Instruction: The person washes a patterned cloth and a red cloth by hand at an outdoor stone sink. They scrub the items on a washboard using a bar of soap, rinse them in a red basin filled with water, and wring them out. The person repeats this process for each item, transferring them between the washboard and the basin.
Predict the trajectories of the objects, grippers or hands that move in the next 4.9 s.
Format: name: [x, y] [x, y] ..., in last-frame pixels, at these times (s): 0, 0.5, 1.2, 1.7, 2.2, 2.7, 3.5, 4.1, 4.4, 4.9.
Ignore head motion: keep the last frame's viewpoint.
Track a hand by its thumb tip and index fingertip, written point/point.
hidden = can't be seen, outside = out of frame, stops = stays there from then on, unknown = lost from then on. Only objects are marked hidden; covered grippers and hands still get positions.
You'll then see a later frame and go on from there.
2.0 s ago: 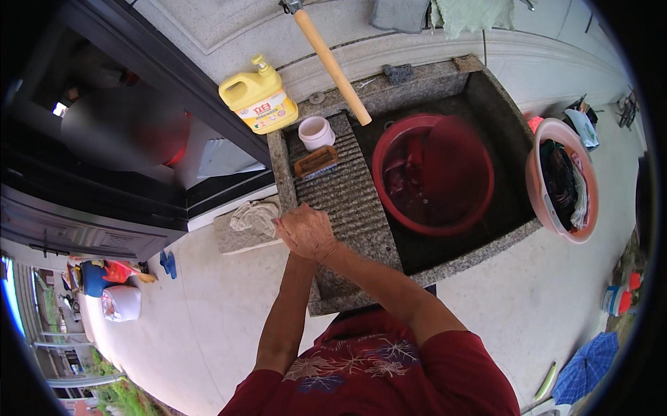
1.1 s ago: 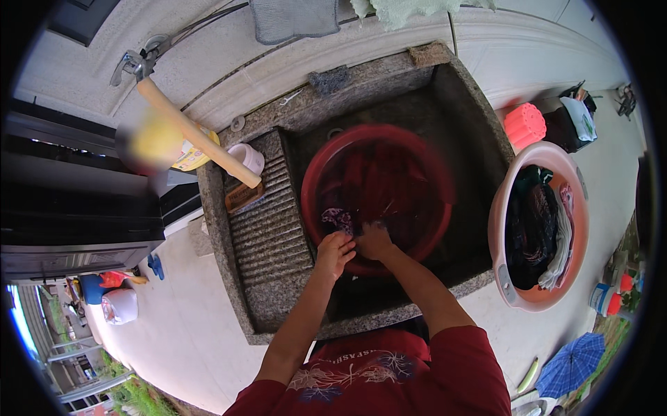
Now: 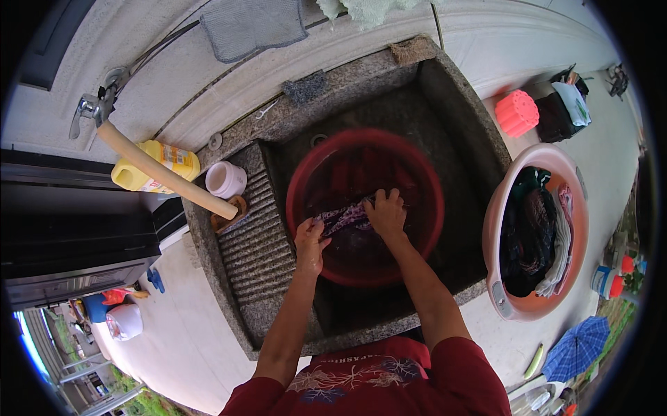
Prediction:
pink leopard-patterned cloth: [344, 217] [334, 221] [306, 253] [349, 207] [341, 211] [318, 225] [361, 212] [336, 232] [335, 239] [340, 245]
left hand: [324, 222]/[319, 216] [316, 220]/[327, 221] [316, 230]/[329, 220] [344, 218]/[332, 203] [311, 196]/[328, 193] [318, 205]/[329, 199] [330, 218]/[325, 214] [317, 214]/[335, 213] [329, 213]/[349, 210] [331, 217]/[350, 214]
right hand: [365, 204]/[375, 202] [341, 218]/[345, 220] [309, 230]/[320, 235] [363, 198]/[362, 183] [352, 203]/[348, 203] [313, 214]/[326, 221] [382, 183]/[389, 182] [339, 246]/[345, 246] [313, 221]/[332, 223] [323, 211]/[335, 217]

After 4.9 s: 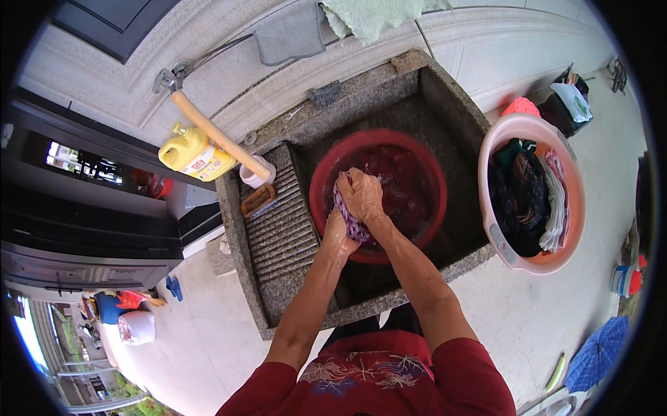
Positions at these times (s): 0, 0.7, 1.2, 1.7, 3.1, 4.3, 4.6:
pink leopard-patterned cloth: [349, 217] [366, 206] [361, 223] [365, 218] [360, 210] [379, 206] [363, 195]
left hand: [342, 195]/[358, 192] [351, 222]/[332, 211] [339, 211]/[348, 214] [352, 201]/[363, 200] [346, 192]/[355, 189] [360, 218]/[357, 220] [326, 208]/[329, 205]
right hand: [334, 184]/[344, 190] [384, 197]/[389, 183] [356, 210]/[362, 206] [349, 188]/[356, 195] [338, 174]/[348, 179] [395, 185]/[392, 180] [389, 165]/[386, 164]

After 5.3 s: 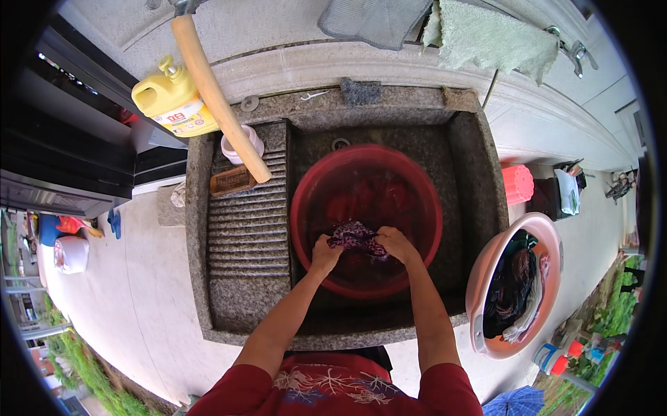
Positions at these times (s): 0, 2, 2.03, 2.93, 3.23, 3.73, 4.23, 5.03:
pink leopard-patterned cloth: [356, 237] [362, 211] [362, 211] [365, 248] [371, 226] [338, 248] [360, 207] [406, 191]
left hand: [339, 245]/[331, 240] [330, 226]/[329, 227] [330, 224]/[330, 225] [358, 315]/[365, 301] [377, 328]/[379, 314] [286, 220]/[303, 219] [331, 206]/[335, 201] [357, 220]/[344, 211]
right hand: [377, 237]/[376, 237] [364, 230]/[371, 219] [357, 229]/[365, 217] [353, 206]/[367, 202] [389, 209]/[385, 194] [398, 246]/[401, 246] [407, 214]/[406, 201] [468, 176]/[467, 165]

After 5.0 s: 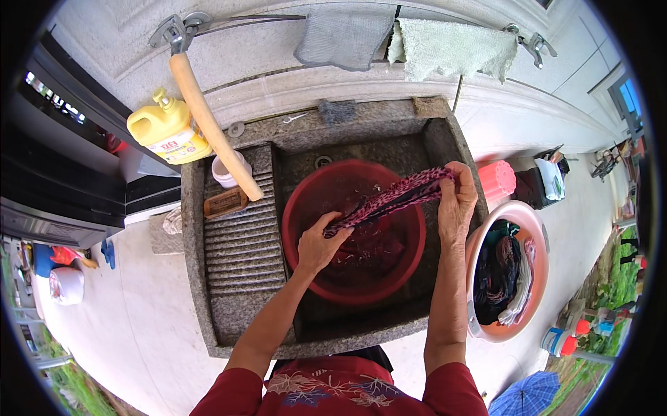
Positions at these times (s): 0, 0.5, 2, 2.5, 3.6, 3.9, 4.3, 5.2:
pink leopard-patterned cloth: [391, 199] [384, 215] [333, 257] [345, 258] [340, 285] [339, 293] [344, 280] [357, 249]
left hand: [348, 230]/[335, 223] [335, 244]/[331, 235] [300, 225]/[342, 214] [320, 220]/[361, 231] [366, 261]/[350, 238] [356, 271]/[372, 263] [370, 283]/[352, 278] [362, 270]/[350, 236]
right hand: [445, 178]/[444, 169] [377, 242]/[378, 236] [338, 217]/[334, 204] [352, 219]/[340, 199] [343, 211]/[340, 212] [338, 237]/[321, 228] [338, 224]/[326, 230] [350, 240]/[354, 224]

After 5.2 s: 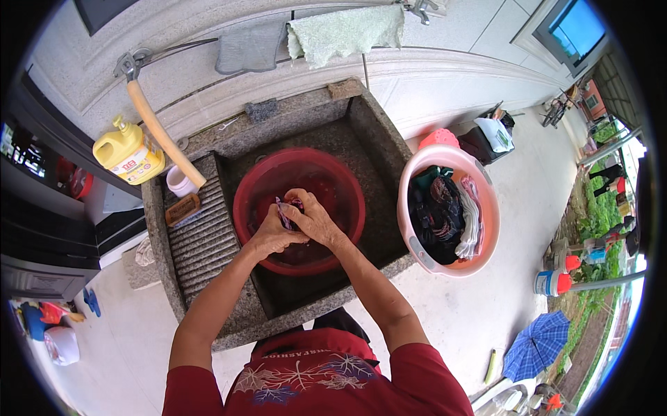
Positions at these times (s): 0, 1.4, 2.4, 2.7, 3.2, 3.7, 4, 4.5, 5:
pink leopard-patterned cloth: [290, 212] [423, 185] stops
dark red cloth: [313, 192] [313, 192] [309, 185] [301, 162] [284, 211] [286, 211] [286, 222] [269, 220] [304, 210]
left hand: [303, 235]/[287, 210] [279, 247]/[272, 243] [287, 259]/[282, 254] [301, 254]/[288, 244] [266, 213]/[278, 201] [256, 211]/[258, 218] [268, 223]/[266, 234] [265, 210]/[274, 202] [286, 236]/[279, 238]
right hand: [284, 208]/[286, 195] [376, 183]/[379, 167] [315, 173]/[315, 163] [303, 165]/[300, 145] [261, 246]/[265, 237] [314, 186]/[318, 179] [295, 210]/[293, 202] [252, 245]/[258, 243] [326, 176]/[323, 168]

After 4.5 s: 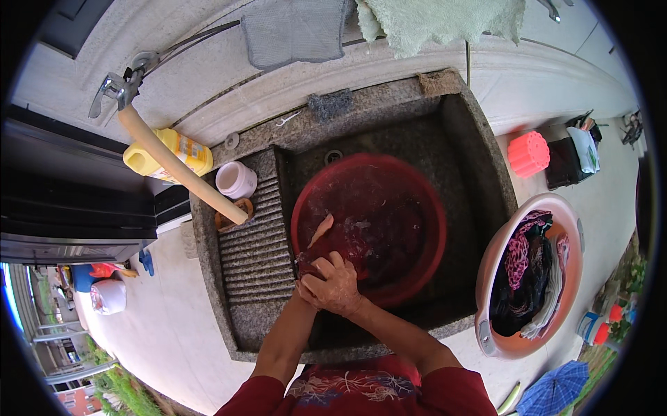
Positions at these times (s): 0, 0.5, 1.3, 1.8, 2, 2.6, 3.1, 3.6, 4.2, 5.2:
dark red cloth: [331, 248] [375, 235] [354, 227] [358, 243] [351, 260] [355, 254] [305, 284] [326, 270] [321, 267] [324, 273]
left hand: [328, 237]/[341, 225] [350, 261]/[343, 256] [323, 233]/[317, 227] [304, 258]/[305, 247] [310, 286]/[311, 277] [316, 285]/[311, 285] [202, 265]/[209, 260] [294, 292]/[289, 283] [350, 316]/[346, 305] [282, 291]/[278, 272]
right hand: [307, 280]/[313, 282] [407, 201]/[406, 191] [405, 218]/[395, 194] [414, 243]/[407, 220] [388, 279]/[387, 264] [376, 282]/[380, 276] [410, 193]/[417, 196] [370, 250]/[377, 249] [392, 264]/[389, 257] [390, 245]/[389, 231]

